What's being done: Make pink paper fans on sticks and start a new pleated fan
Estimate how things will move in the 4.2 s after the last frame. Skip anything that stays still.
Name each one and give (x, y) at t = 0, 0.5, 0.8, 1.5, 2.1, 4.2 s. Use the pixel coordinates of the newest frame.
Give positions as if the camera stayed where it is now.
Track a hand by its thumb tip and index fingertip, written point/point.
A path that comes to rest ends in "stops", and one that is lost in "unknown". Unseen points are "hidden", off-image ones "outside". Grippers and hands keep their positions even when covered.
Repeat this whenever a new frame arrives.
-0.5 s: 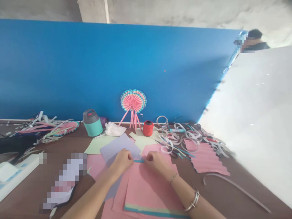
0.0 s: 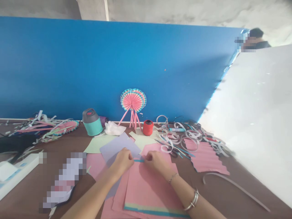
left hand: (128, 160)/(130, 162) (128, 161)/(131, 162) (128, 160)/(131, 162) (128, 160)/(130, 158) (133, 177)/(138, 172) (137, 178)/(144, 170)

